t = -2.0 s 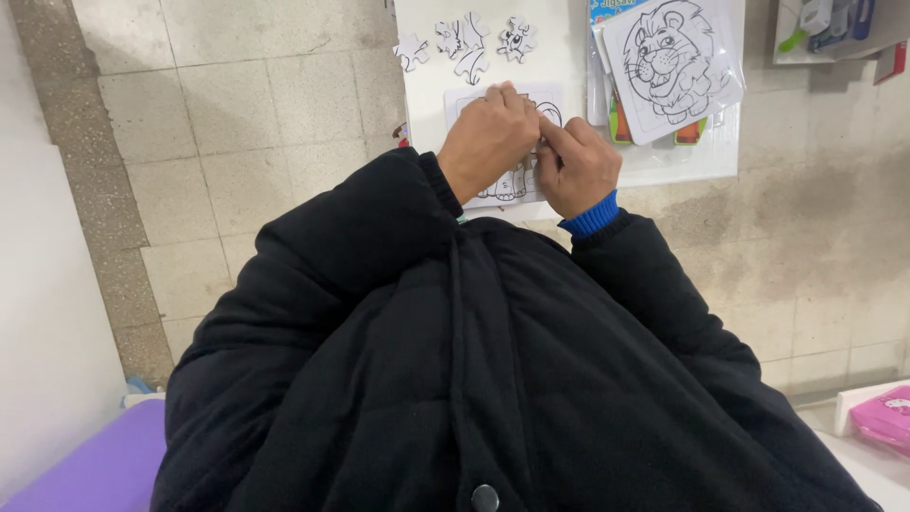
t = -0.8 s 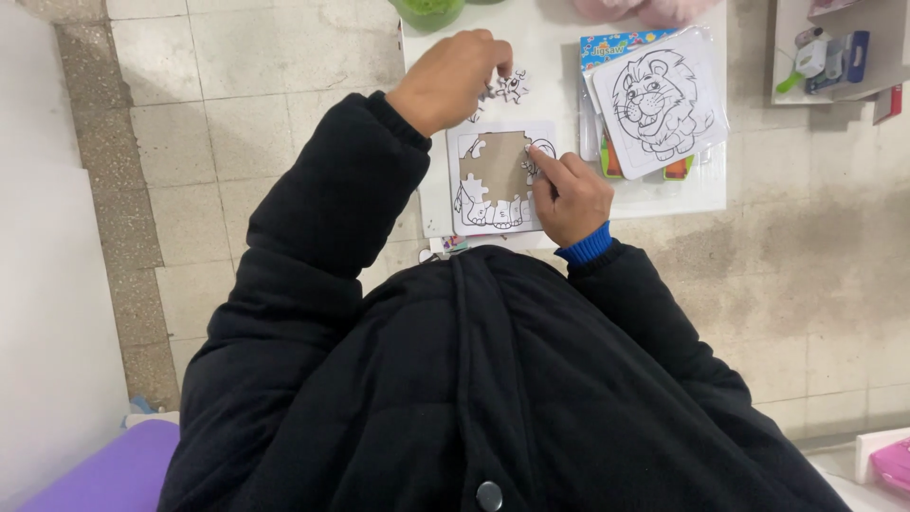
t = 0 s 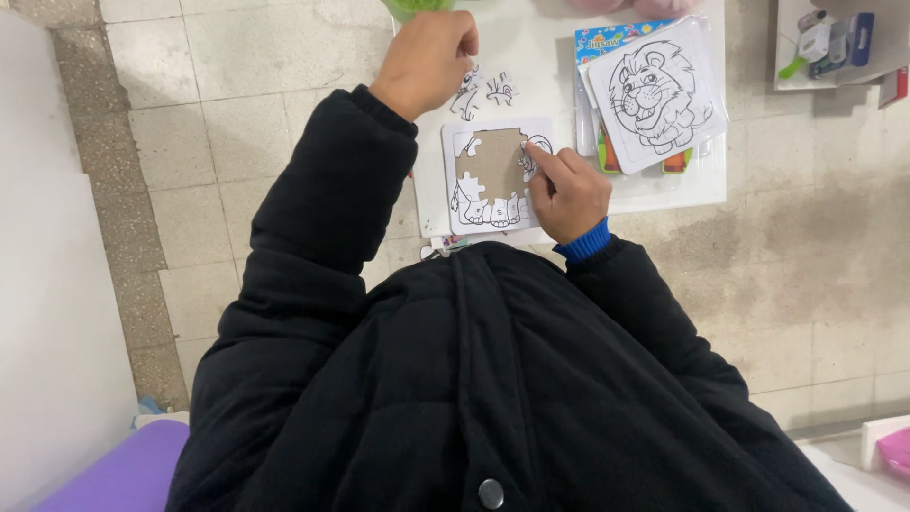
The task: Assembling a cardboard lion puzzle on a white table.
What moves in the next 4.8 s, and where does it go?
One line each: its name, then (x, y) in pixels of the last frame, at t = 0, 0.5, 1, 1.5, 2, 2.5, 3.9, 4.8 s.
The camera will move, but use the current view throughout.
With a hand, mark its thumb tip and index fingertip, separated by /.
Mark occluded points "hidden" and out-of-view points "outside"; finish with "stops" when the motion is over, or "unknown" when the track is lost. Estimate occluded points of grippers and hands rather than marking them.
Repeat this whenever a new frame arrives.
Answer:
white puzzle piece with curved ear lines: (465, 101) (465, 101) (465, 101) (464, 94) (510, 145) (519, 139) hidden (519, 137)
left hand: (471, 61)/(464, 51) (507, 86)/(504, 63) (483, 118)/(442, 89) (461, 96)/(452, 88) (500, 141)/(497, 136) (500, 126)/(503, 128) (500, 135)/(498, 136) (495, 137)/(499, 137)

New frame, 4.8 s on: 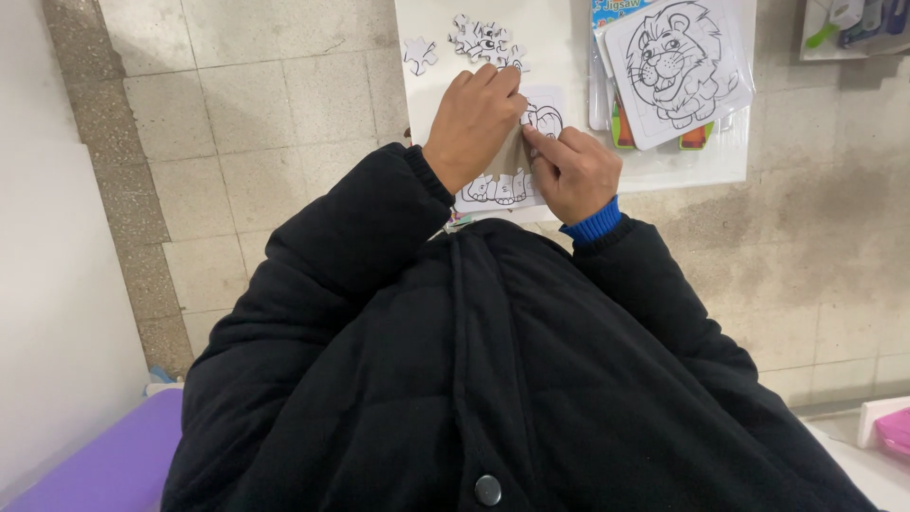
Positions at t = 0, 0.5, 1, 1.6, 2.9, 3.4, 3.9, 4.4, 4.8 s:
white puzzle piece with curved ear lines: (529, 114) (524, 114) (467, 70) (386, 7) (454, 62) (454, 59) stops
white puzzle piece with short squiggles: (464, 38) (464, 38) (464, 38) (464, 38) (464, 38) (464, 38) (446, 54) (527, 56) (523, 91)
left hand: (504, 113)/(508, 113) (499, 112)/(509, 98) (525, 120)/(510, 89) (447, 52)/(455, 20) (453, 47)/(453, 44) (444, 76)/(443, 71) (424, 55)/(423, 50) (451, 81)/(455, 73) (502, 125)/(510, 104)
right hand: (540, 150)/(528, 129) (538, 151)/(527, 129) (537, 152)/(526, 133) (540, 152)/(524, 131) (496, 94)/(502, 90) (526, 56)/(518, 52) (458, 66)/(481, 45) (539, 52)/(540, 40) (535, 101)/(536, 84)

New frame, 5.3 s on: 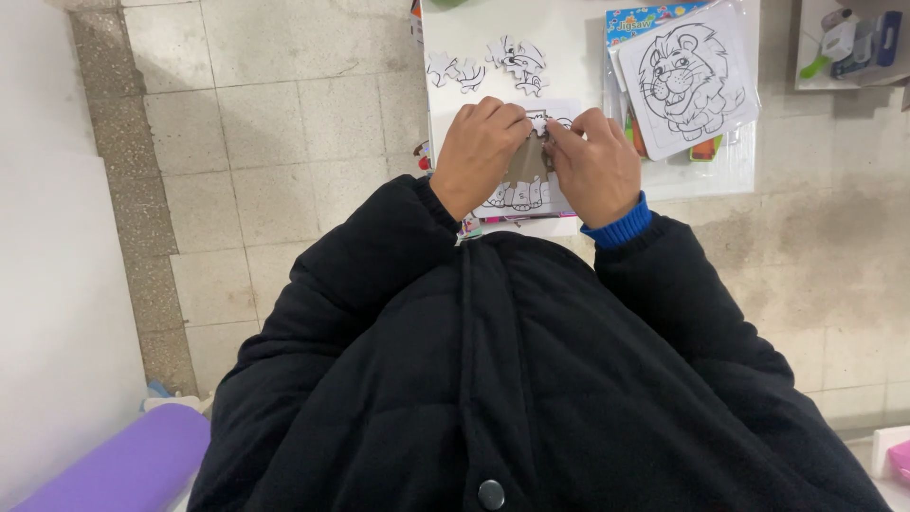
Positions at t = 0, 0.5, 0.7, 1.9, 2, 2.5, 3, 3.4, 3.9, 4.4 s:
left hand: (514, 142)/(526, 126) (514, 143)/(519, 134) (516, 137)/(526, 120) (512, 160)/(528, 127) (515, 154)/(526, 121) (518, 146)/(540, 110) (482, 160)/(500, 140) (487, 154)/(490, 104) (491, 145)/(494, 98) (503, 157)/(500, 109)
right hand: (552, 147)/(549, 125) (555, 154)/(546, 127) (553, 156)/(549, 122) (555, 150)/(547, 125) (554, 155)/(546, 126) (579, 166)/(571, 141) (551, 176)/(547, 142) (542, 208)/(549, 150) (531, 194)/(540, 143) (533, 123)/(534, 92)

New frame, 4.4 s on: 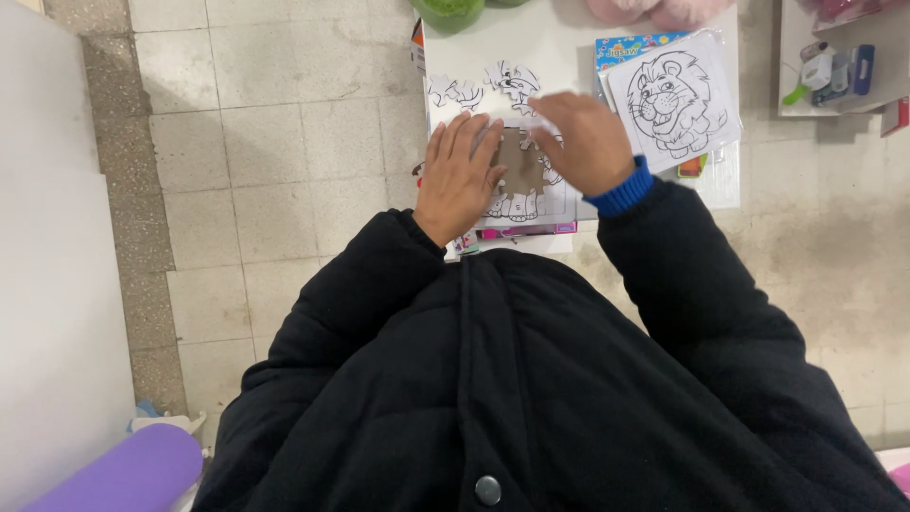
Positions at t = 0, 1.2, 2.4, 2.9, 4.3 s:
white puzzle piece with long curved line: (525, 80) (509, 127) (519, 132) (520, 125) (533, 132)
left hand: (501, 169)/(498, 123) (504, 161)/(501, 141) (502, 162)/(504, 126) (498, 160)/(507, 127) (512, 135)/(519, 121)
right hand: (530, 137)/(531, 107) (521, 124)/(512, 117) (539, 168)/(523, 148) (531, 162)/(517, 139) (534, 155)/(535, 117)

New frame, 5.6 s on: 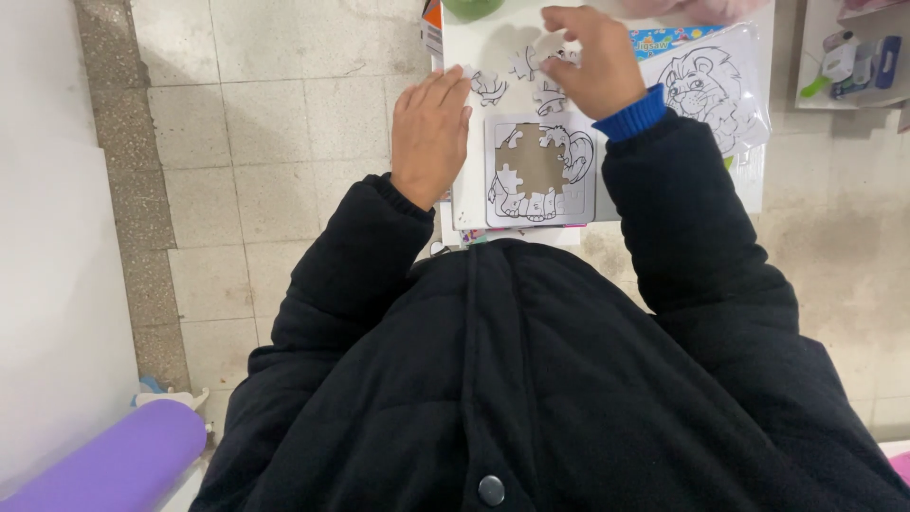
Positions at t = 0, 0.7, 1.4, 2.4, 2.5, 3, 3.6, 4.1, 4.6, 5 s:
white puzzle piece with curved ear lines: (489, 88) (489, 88) (503, 90) (545, 128) (534, 126) (520, 122) (523, 120) (521, 115) (516, 127) (516, 127)
left hand: (466, 112)/(467, 81) (462, 116)/(464, 86) (476, 108)/(494, 53) (491, 135)/(504, 108) (493, 153)/(503, 129) (498, 154)/(503, 138) (493, 155)/(513, 121) (502, 154)/(515, 120) (504, 154)/(512, 116) (476, 166)/(492, 132)
right hand: (546, 62)/(549, 13) (508, 82)/(509, 47) (506, 96)/(513, 73) (555, 111)/(544, 103) (547, 113)/(536, 105) (535, 130)/(528, 118) (546, 134)/(545, 120) (538, 152)/(527, 122) (551, 136)/(539, 110) (549, 209)/(581, 142)

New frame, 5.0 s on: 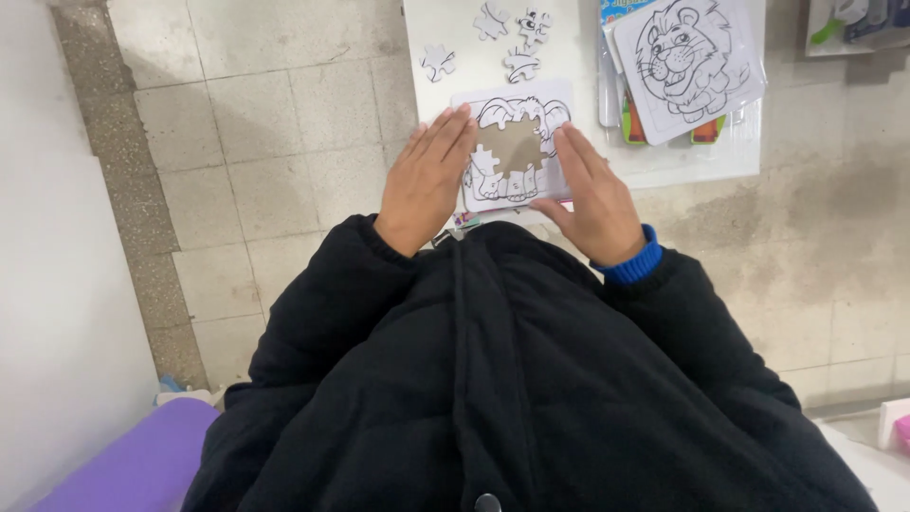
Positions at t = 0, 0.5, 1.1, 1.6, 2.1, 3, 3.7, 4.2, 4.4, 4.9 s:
white puzzle piece with black line marks: (520, 64) (520, 64) (520, 64) (520, 64) (520, 64) (511, 81) (478, 139) (465, 145) stops
left hand: (457, 159)/(470, 122) (458, 165)/(475, 126) (463, 208)/(472, 171) (454, 215)/(476, 177) (456, 186)/(478, 160) (458, 186)/(479, 165) (468, 203)/(475, 175) (467, 200)/(474, 173) stops
right hand: (536, 198)/(564, 127) (497, 192)/(513, 122) (491, 191)/(497, 136) (530, 126)/(523, 100) (535, 77)/(527, 45) (528, 86)/(531, 71) (494, 136)/(484, 116) (479, 138)/(465, 121) (478, 140)/(462, 128) (492, 170)/(474, 145)

